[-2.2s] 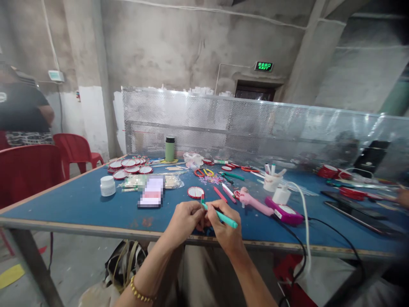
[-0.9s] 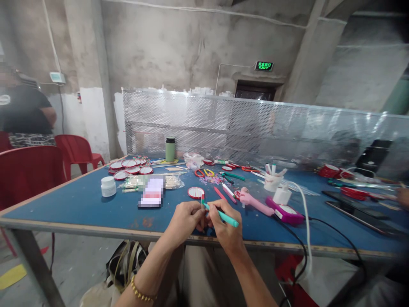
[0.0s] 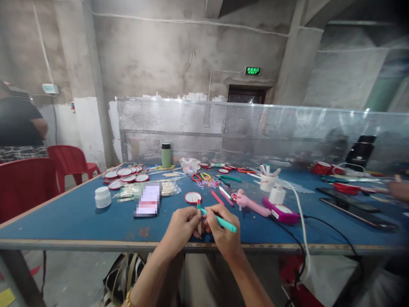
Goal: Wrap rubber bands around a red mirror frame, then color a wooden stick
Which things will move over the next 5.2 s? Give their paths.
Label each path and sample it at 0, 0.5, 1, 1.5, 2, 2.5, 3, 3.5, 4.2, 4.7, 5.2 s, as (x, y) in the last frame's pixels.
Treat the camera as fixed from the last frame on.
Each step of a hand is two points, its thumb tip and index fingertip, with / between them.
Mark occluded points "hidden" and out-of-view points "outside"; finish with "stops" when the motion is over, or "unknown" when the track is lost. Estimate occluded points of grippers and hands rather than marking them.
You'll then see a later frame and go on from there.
mint green marker: (219, 221) (218, 220) (220, 220) (222, 221) (226, 213) (226, 213) (232, 215) (257, 225) (253, 228) (253, 229) (252, 231)
wooden craft stick: (199, 215) (199, 215) (199, 215) (199, 215) (199, 211) (197, 215) (195, 210) (195, 209) (198, 208) stops
left hand: (205, 213)/(202, 228) (205, 213)/(201, 228) (204, 213)/(202, 228) (205, 213)/(202, 226) (201, 214)/(204, 219) (201, 211)/(203, 219) (201, 208)/(201, 216) (201, 210)/(202, 216) (199, 213)/(202, 219) (203, 214)/(201, 221) (203, 214)/(202, 216)
right hand: (208, 210)/(205, 216) (207, 210)/(205, 217) (209, 209)/(206, 217) (211, 209)/(208, 216) (215, 203)/(214, 211) (214, 203)/(213, 210) (222, 201)/(219, 202) (245, 212)/(239, 215) (239, 217)/(234, 221) stops

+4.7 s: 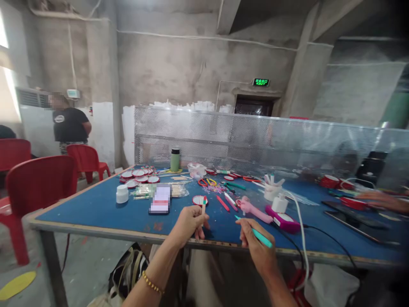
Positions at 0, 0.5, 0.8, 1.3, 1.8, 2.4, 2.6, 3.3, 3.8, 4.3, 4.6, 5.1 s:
mint green marker: (255, 232) (254, 234) (254, 234) (253, 236) (252, 235) (251, 236) (251, 236) (250, 237) (237, 207) (233, 217) (228, 213) (228, 214)
wooden craft stick: (203, 210) (206, 209) (202, 207) (216, 202) (214, 200) (214, 201) (214, 202) (213, 202) (216, 205) (205, 206) (203, 207) (202, 204)
left hand: (210, 215)/(207, 222) (210, 215)/(209, 217) (210, 213)/(206, 217) (222, 211)/(217, 210) (220, 205)/(215, 208) (219, 207)/(215, 209) (217, 207)/(216, 209) (221, 208)/(216, 209) (223, 212)/(217, 214) (213, 213)/(207, 217) stops
right hand: (242, 220)/(236, 224) (242, 221)/(235, 224) (242, 221)/(236, 225) (241, 221)/(233, 226) (241, 222)/(232, 226) (240, 222)/(232, 227) (240, 222)/(233, 227) (240, 223)/(232, 227) (229, 198)/(222, 207) (225, 204)/(219, 211) (220, 203)/(215, 210) (220, 205)/(214, 211)

